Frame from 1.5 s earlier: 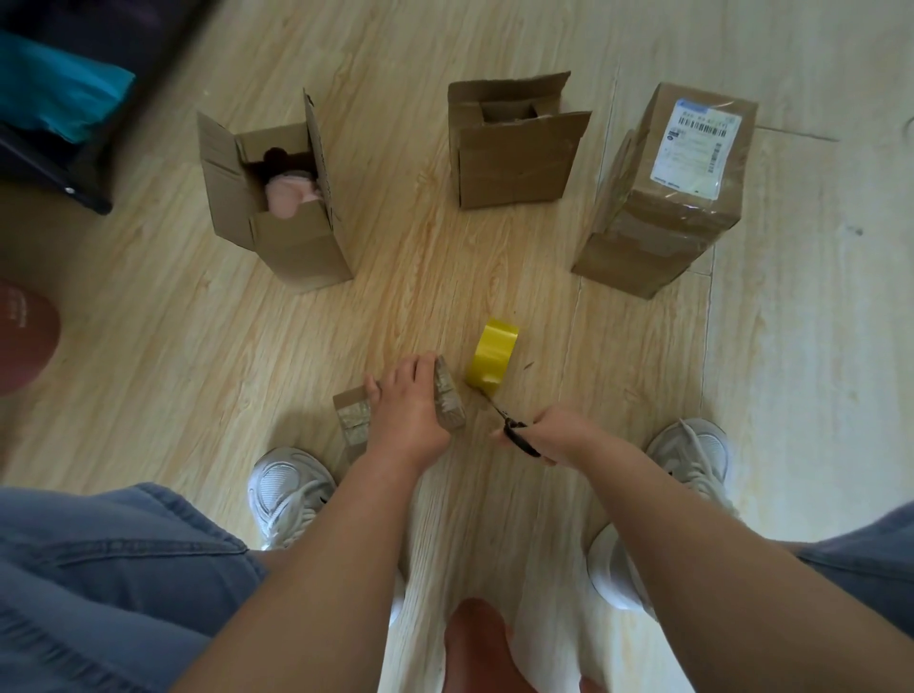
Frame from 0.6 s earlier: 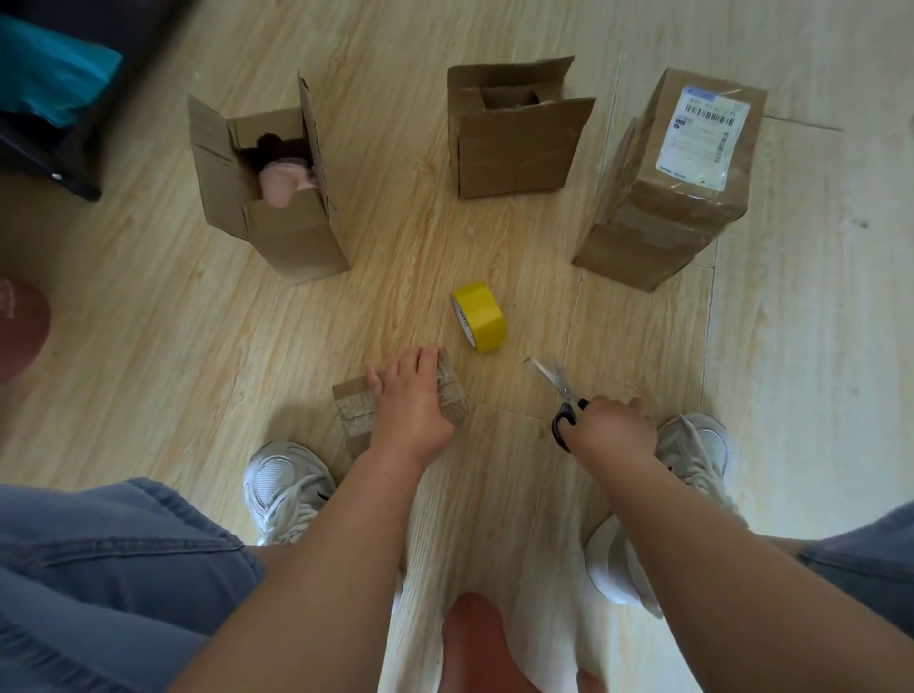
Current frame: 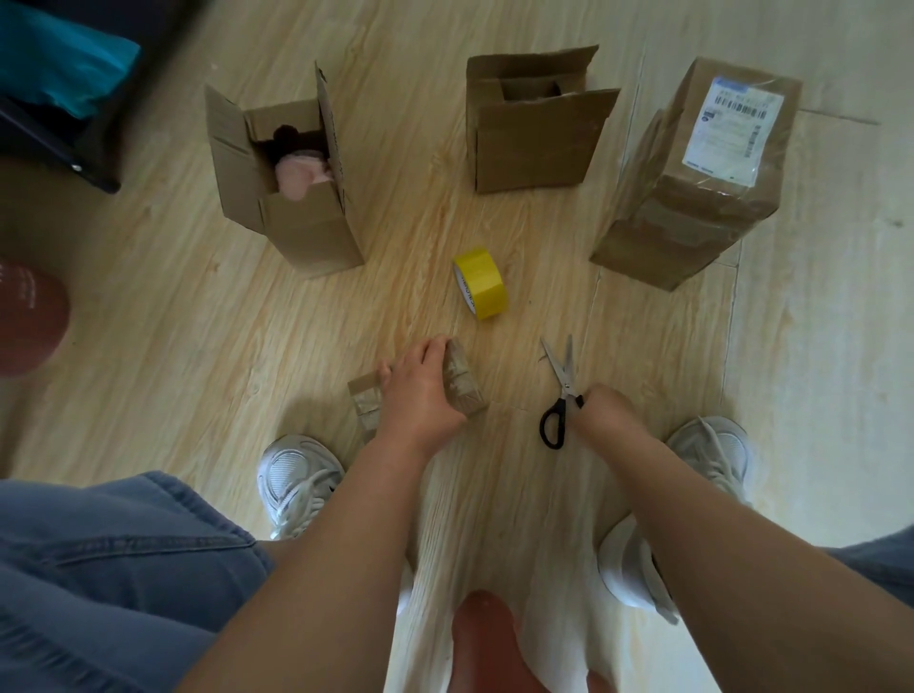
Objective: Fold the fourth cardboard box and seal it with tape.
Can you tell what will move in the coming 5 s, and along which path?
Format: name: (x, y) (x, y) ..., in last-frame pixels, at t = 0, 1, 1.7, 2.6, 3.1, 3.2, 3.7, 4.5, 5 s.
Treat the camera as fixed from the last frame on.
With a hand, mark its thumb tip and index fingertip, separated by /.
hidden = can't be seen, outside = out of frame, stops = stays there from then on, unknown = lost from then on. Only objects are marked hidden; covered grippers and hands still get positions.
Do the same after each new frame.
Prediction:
small brown cardboard box: (418, 390) (502, 356) (532, 366) (500, 372) (498, 372) (496, 364) (477, 341) (464, 346) (437, 385)
black-handled scissors: (566, 391) (559, 434) stops
left hand: (471, 407)/(445, 331) (520, 390)/(474, 300) (512, 404)/(528, 306) (465, 371)/(421, 314) (490, 373)/(433, 318) (491, 363)/(427, 318) (406, 332)/(407, 320) (445, 330)/(410, 329) (412, 358)/(402, 386)
right hand: (572, 405)/(583, 414) (528, 320)/(521, 315) (555, 321)/(547, 352) (513, 349)/(542, 342) (510, 342)/(539, 338) (518, 336)/(547, 316) (500, 364)/(513, 336) (503, 361)/(512, 344) (465, 358)/(481, 352)

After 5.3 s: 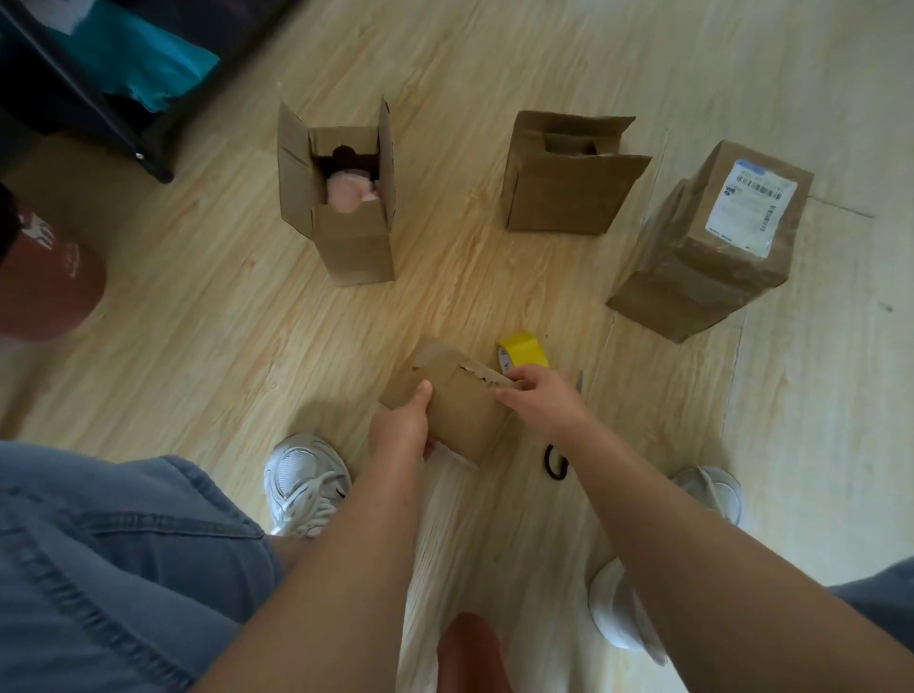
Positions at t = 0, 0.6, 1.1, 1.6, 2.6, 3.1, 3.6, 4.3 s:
small brown cardboard box: (453, 402) (477, 428) stops
yellow tape roll: (521, 356) (522, 340) (554, 372) (574, 432) (585, 426) (570, 420) (573, 426) (558, 428)
left hand: (431, 377)/(416, 407) (415, 392)/(365, 387) (493, 376)/(500, 314) (488, 379)/(485, 323) (529, 355)/(505, 327) (478, 333)/(483, 334) (508, 352)/(487, 336) (499, 362)/(486, 326)
right hand: (498, 389)/(500, 378) (510, 374)/(532, 357) (529, 386)/(533, 347) (539, 417)/(547, 349) (514, 388)/(537, 362) (511, 403)/(532, 370) (499, 396)/(524, 362) (530, 357)/(515, 352)

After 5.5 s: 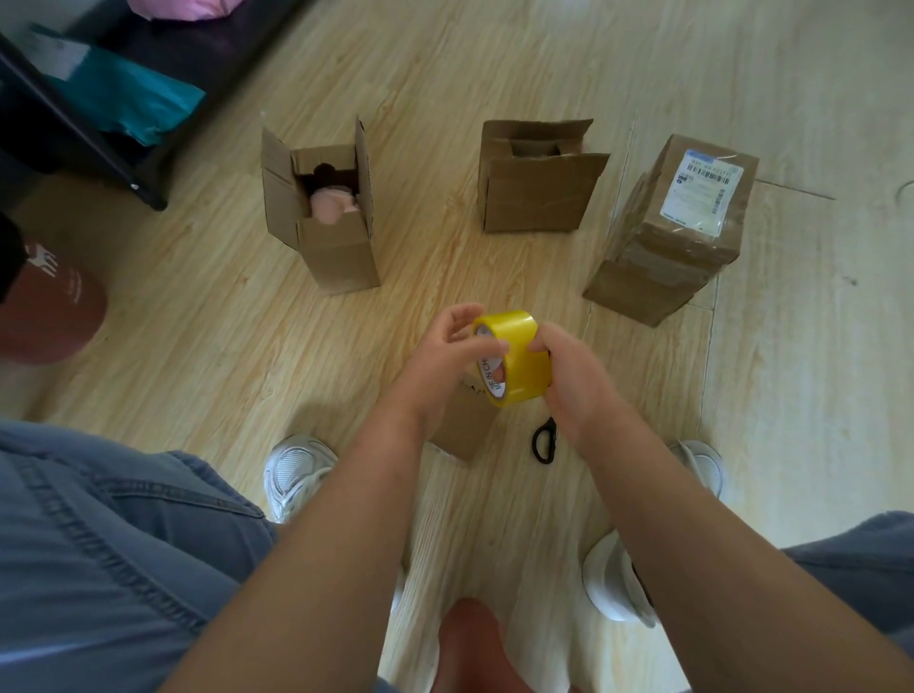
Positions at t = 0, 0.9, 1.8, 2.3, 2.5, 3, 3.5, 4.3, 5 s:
yellow tape roll: (511, 357) (515, 357) (503, 340) (501, 338) (502, 339) (503, 344) (507, 342) (530, 377) (527, 384)
left hand: (510, 352)/(493, 314) (516, 385)/(513, 314) (514, 352)/(490, 290) (512, 347)/(490, 288) (512, 348)/(488, 288) (511, 349)/(486, 293) (499, 339)/(480, 323) (509, 361)/(519, 347) (490, 368)/(513, 356)
right hand: (521, 342)/(511, 345) (529, 339)/(506, 346) (522, 328)/(520, 337) (517, 333)/(516, 339) (521, 337)/(519, 336) (522, 341)/(520, 344) (545, 300)/(522, 344) (542, 301)/(553, 353) (538, 305)/(544, 349)

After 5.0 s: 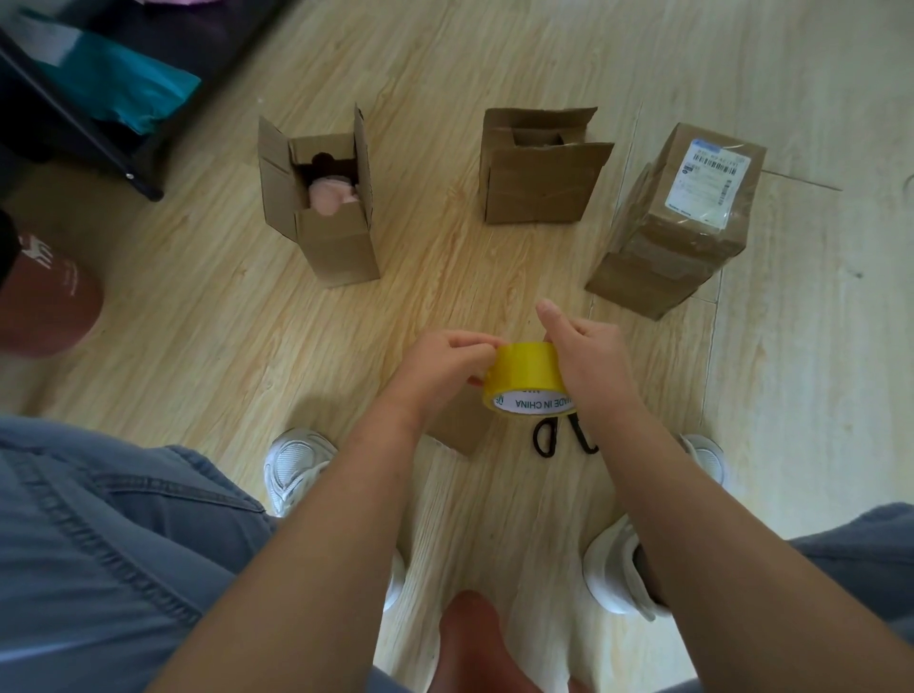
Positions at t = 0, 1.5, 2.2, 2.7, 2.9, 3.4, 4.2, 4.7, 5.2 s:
yellow tape roll: (528, 379) (511, 334) (495, 333) (496, 334) (491, 335) (494, 335) (492, 341) (498, 339) (488, 342)
left hand: (491, 362)/(515, 350) (501, 339)/(506, 337) (487, 332)/(489, 326) (479, 314)/(485, 330) (472, 318)/(480, 333) (472, 309)/(482, 327) (473, 320)/(480, 334) (483, 324)/(488, 340) (472, 317)/(482, 331)
right hand: (540, 298)/(546, 343) (534, 313)/(522, 323) (514, 328)/(503, 327) (509, 321)/(505, 332) (502, 351)/(499, 335) (511, 353)/(496, 339) (495, 347)/(488, 338) (504, 330)/(495, 331) (493, 360)/(488, 347)

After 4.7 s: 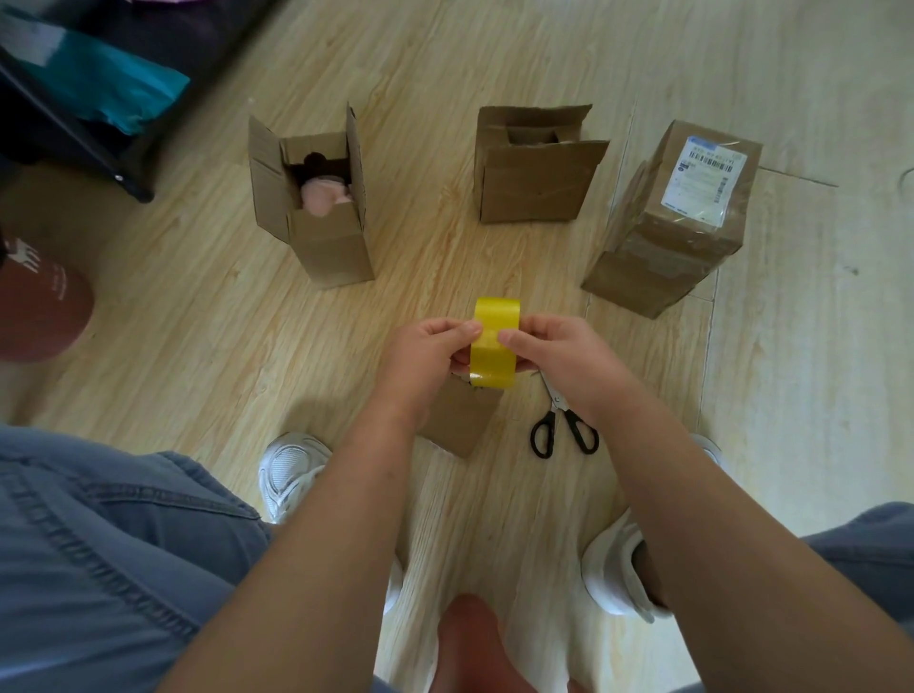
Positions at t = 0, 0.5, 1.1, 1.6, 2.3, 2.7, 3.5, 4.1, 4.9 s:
left hand: (479, 326)/(484, 342) (468, 319)/(478, 333) (473, 311)/(480, 331) (483, 319)/(489, 331) (463, 306)/(473, 321) (467, 308)/(476, 323) (477, 317)/(485, 329) (478, 310)/(486, 323) (471, 312)/(479, 326)
right hand: (501, 332)/(491, 333) (490, 363)/(484, 350) (491, 333)/(485, 346) (505, 313)/(491, 336) (479, 361)/(476, 350) (488, 338)/(486, 337) (496, 333)/(489, 334) (503, 313)/(495, 336) (492, 372)/(486, 337)

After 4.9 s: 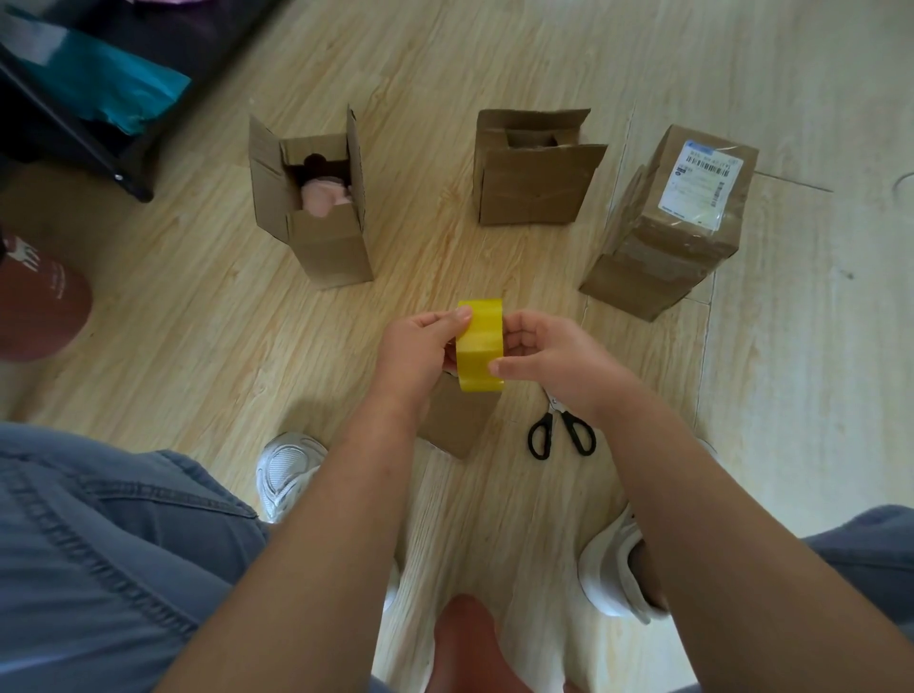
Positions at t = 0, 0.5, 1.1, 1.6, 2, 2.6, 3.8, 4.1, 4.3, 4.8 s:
yellow tape roll: (480, 344) (500, 339) (479, 333) (483, 334) (490, 340) (496, 318) (509, 80) (498, 40) (521, 41) (518, 59)
left hand: (469, 313)/(477, 326) (493, 321)/(500, 326) (479, 300)/(487, 323) (480, 310)/(479, 320) (485, 316)/(482, 327) (489, 316)/(488, 315) (472, 36)/(486, 70) outside/(483, 20) (505, 19)/(509, 29) (505, 41)/(505, 54)
right hand: (490, 372)/(484, 338) (508, 315)/(496, 333) (487, 365)/(481, 343) (489, 322)/(482, 338) (491, 328)/(484, 339) (503, 316)/(493, 322) (512, 90)/(492, 89) (516, 91)/(488, 60) (546, 46)/(508, 60) (546, 111)/(504, 94)

